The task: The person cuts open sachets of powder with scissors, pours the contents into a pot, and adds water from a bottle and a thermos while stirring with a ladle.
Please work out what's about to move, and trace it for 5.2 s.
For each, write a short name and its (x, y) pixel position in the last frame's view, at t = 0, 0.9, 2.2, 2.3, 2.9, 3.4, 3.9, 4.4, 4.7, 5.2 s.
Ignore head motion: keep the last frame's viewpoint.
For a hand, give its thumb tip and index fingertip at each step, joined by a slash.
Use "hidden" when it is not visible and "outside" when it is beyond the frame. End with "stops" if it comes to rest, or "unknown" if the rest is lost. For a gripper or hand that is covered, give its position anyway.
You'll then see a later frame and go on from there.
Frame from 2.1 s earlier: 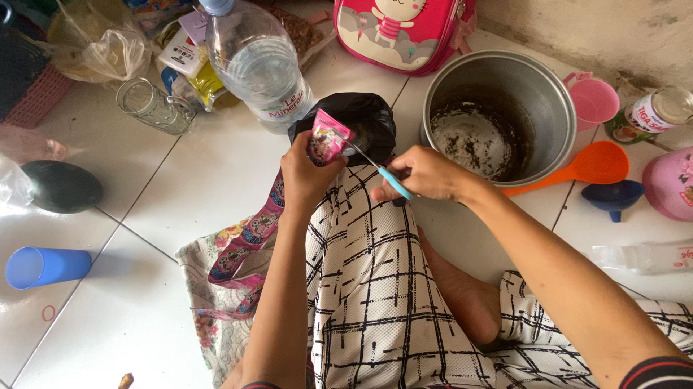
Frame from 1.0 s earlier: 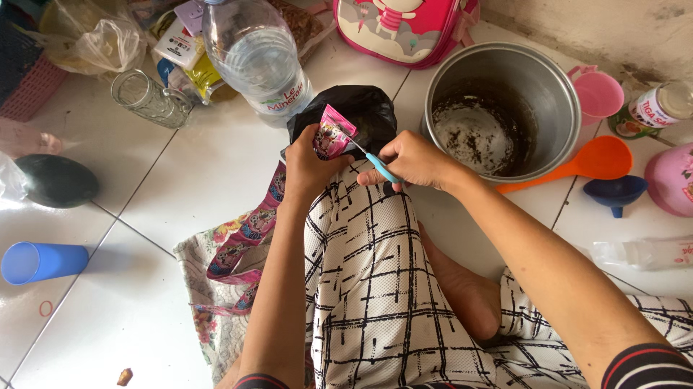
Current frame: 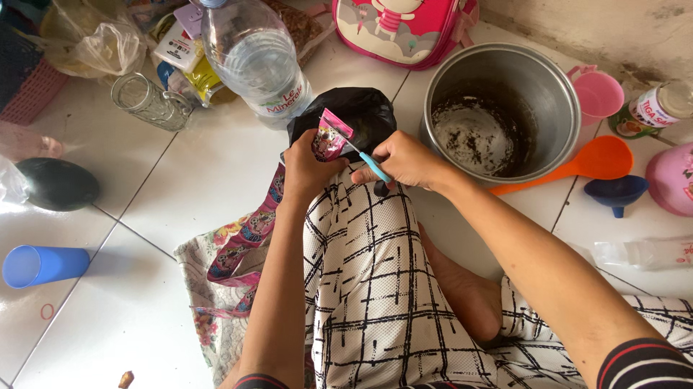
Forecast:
blue-handled scissors: (364, 156) (359, 150) (401, 149) (399, 147) (400, 149) (409, 148) (412, 173) (401, 174) (434, 173) (499, 140)
pink powder sachet: (331, 135) (333, 145) hidden hidden hidden hidden (333, 125) (324, 136) (328, 129) (377, 111)
pink powder sachet: hidden hidden hidden hidden hidden hidden (394, 170) (394, 172) (416, 187) (423, 170)
left hand: (347, 163)/(324, 139) (348, 165)/(329, 139) (461, 144)/(469, 129) (463, 140)/(474, 123) (457, 153)/(460, 136) (473, 162)/(465, 139) (352, 150)/(323, 111) (340, 133)/(320, 114) (350, 127)/(345, 156) (362, 106)/(370, 128)
right hand: (353, 180)/(378, 183) (347, 173)/(369, 174) (404, 179)/(413, 171) (403, 180)/(412, 171) (404, 182)/(413, 178) (409, 183)/(417, 187) (400, 183)/(414, 187) (406, 189)/(412, 177) (418, 184)/(425, 169) (464, 165)/(474, 144)

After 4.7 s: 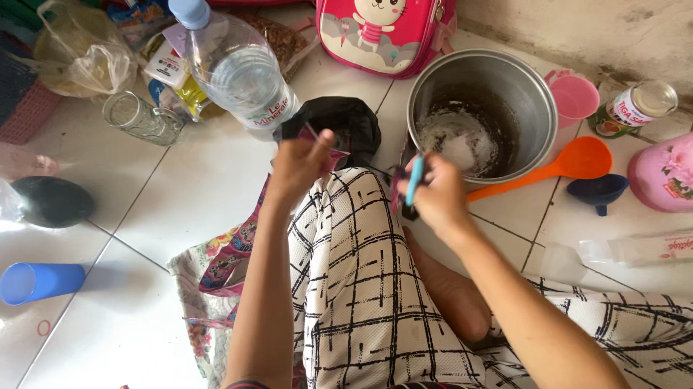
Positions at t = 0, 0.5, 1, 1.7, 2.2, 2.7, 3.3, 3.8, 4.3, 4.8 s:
blue-handled scissors: (415, 175) (468, 141) (442, 164) (457, 124) (432, 126) (395, 123) (375, 155) (355, 162) (345, 157) (344, 156)
pink powder sachet: (311, 137) (355, 117) (311, 72) (313, 148) hidden hidden hidden hidden hidden hidden
pink powder sachet: (397, 189) (399, 174) (401, 166) (403, 154) (380, 153) (374, 160) (313, 144) (321, 146) (319, 150) (319, 154)
left hand: (330, 135)/(329, 162) (340, 114)/(349, 135) (314, 83)/(304, 67) (401, 186)/(396, 149) (371, 151)/(373, 100) (366, 143)/(361, 104) (327, 168)/(302, 145) (331, 174)/(310, 151) (331, 179)/(314, 151) (332, 182)/(314, 160)
right hand: (400, 187)/(406, 172) (436, 167)/(446, 146) (424, 180)/(444, 160) (423, 139)/(436, 129) (404, 145)/(417, 122) (381, 142)/(392, 126) (357, 182)/(391, 178) (344, 188)/(379, 187) (336, 184)/(373, 180) (334, 183)/(369, 176)

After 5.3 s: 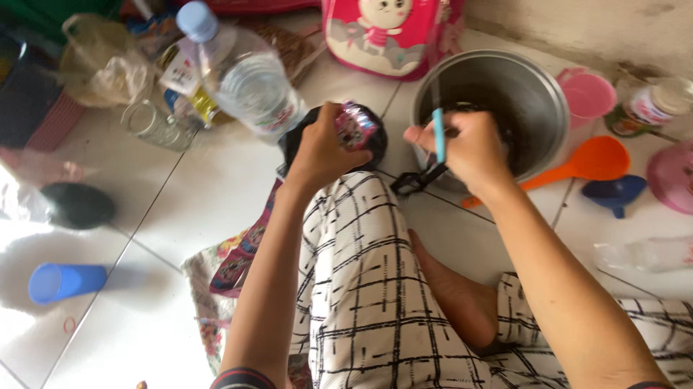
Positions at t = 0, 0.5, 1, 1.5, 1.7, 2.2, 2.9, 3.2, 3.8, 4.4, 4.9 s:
blue-handled scissors: (437, 124) (556, 145) (546, 140) (540, 135) (536, 135) (467, 124) (339, 236) (333, 234) (318, 237) (323, 187) (369, 138)
pink powder sachet: (354, 126) hidden hidden hidden hidden (353, 136) (327, 157) (327, 157) (327, 157) hidden hidden
pink powder sachet: hidden hidden hidden hidden hidden hidden (251, 226) (252, 196) (277, 201) (256, 194) (346, 175)
strip of pink sachets: (240, 254) (240, 254) (240, 254) (240, 254) (240, 254) (240, 254) (248, 277) (250, 263) (257, 265) (259, 241) (259, 241)
left hand: (366, 156)/(342, 111) (439, 145)/(444, 121) (429, 143)/(431, 133) (429, 143)/(431, 131) (429, 147)/(438, 123) (355, 163)/(329, 120) (254, 227)/(241, 192) (252, 240)/(256, 184) (264, 249)/(278, 193) (250, 198)/(265, 184) (344, 153)/(345, 163)
right hand: (406, 138)/(423, 147) (519, 143)/(523, 157) (510, 141)/(516, 155) (504, 136)/(510, 150) (499, 136)/(506, 149) (431, 135)/(445, 147) (334, 267)/(353, 258) (327, 263)/(348, 256) (315, 269)/(338, 260) (305, 227)/(315, 204) (362, 162)/(363, 144)

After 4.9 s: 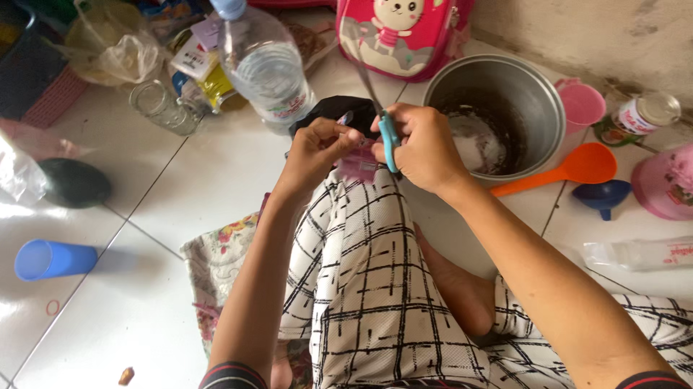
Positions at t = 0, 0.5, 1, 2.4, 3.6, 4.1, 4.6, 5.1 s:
blue-handled scissors: (384, 124) (447, 104) (383, 163) (423, 204) (456, 212) stops
pink powder sachet: (358, 160) (401, 129) (335, 131) (395, 117) hidden (497, 110) (359, 99) (337, 135)
pink floral thermos: (666, 184) (666, 184) (666, 184) (666, 184) (666, 184) (666, 184) (680, 188) outside
left hand: (358, 139)/(356, 150) (420, 153)/(389, 109) (352, 151)/(327, 124) (403, 142)/(389, 102) (443, 148)/(457, 133) (488, 129)/(484, 75) (367, 108)/(346, 91) (547, 92)/(557, 31)
right hand: (375, 147)/(378, 130) (419, 122)/(429, 108) (369, 187)/(401, 185) (439, 224)/(437, 215) (509, 182)/(519, 183) outside unknown

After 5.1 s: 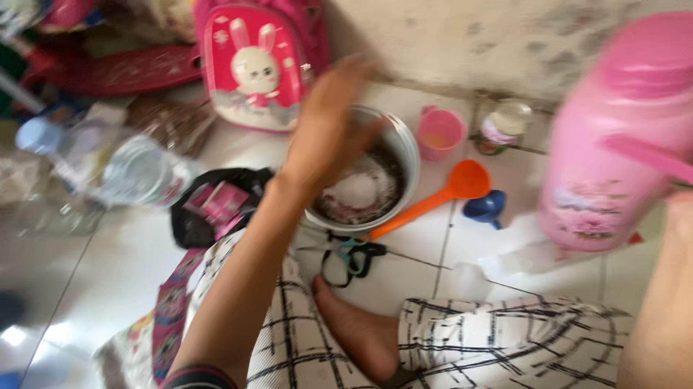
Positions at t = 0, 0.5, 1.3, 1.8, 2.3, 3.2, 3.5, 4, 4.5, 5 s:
pink floral thermos: (612, 151) (552, 170) (574, 182) (593, 193) (610, 189) (615, 181) (615, 181) (587, 173) (556, 156) (569, 153)
pink thermos lid: (655, 54) (532, 93) (496, 102) (450, 90) (439, 95) (436, 96) (438, 97) (443, 104) (475, 98) (551, 78)
left hand: (384, 132)/(368, 80) (548, 84)/(529, 66) (500, 99)/(482, 95) (457, 65)/(430, 107) (446, 68)/(422, 110) (443, 71)/(420, 111) (444, 72)/(419, 113) (451, 87)/(423, 116) (493, 91)/(461, 95) (522, 117)/(591, 56)
right hand: (689, 125)/(679, 132) (676, 115)/(655, 133) (624, 103)/(623, 138) (577, 106)/(586, 136) (556, 103)/(572, 133) (553, 98)/(573, 126) (553, 99)/(576, 131) (568, 95)/(577, 134) (606, 95)/(598, 133) (678, 109)/(664, 132)

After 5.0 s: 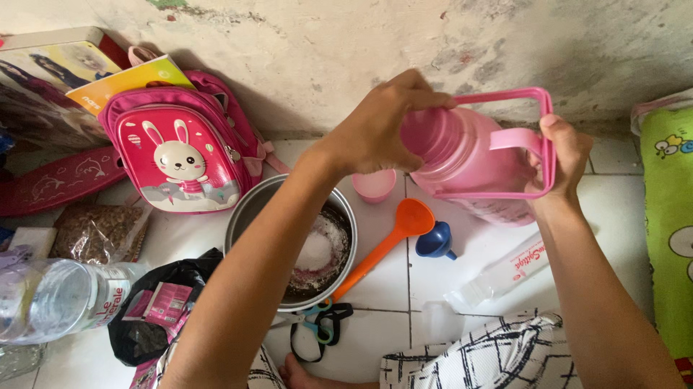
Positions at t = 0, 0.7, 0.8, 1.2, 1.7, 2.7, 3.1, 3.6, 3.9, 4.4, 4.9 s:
pink floral thermos: (482, 168) (512, 155) (512, 159) (518, 155) stops
pink thermos lid: (424, 130) (597, 83) (598, 73) (606, 72) (609, 69) hidden hidden hidden hidden hidden hidden
pink plastic mug: (374, 184) (374, 184) (374, 184) (374, 184) (374, 184) (364, 171) (364, 162) (314, 137) (265, 223) (268, 261) (270, 257)
orange plastic ladle: (396, 236) (396, 236) (396, 236) (396, 236) (396, 236) (393, 216) (410, 181) (473, 154) (316, 188) (243, 261) (260, 236)
left hand: (415, 165)/(452, 103) (573, 114)/(646, 55) (595, 112)/(625, 40) (601, 103)/(619, 49) (557, 74)/(576, 6) (348, 167)/(345, 176) (349, 159)/(344, 169) (293, 137)/(294, 150) (250, 202)/(247, 217) (258, 251)/(261, 264) (264, 249)/(269, 260)
right hand: (550, 119)/(547, 140) (634, 124)/(597, 136) (631, 122)/(597, 125) (635, 117)/(601, 99) (648, 156)/(628, 147) (392, 237)/(395, 236) (412, 210)/(418, 210) (488, 165)/(513, 146) (377, 145)/(383, 136) (264, 246)/(262, 235) (278, 232)/(278, 222)

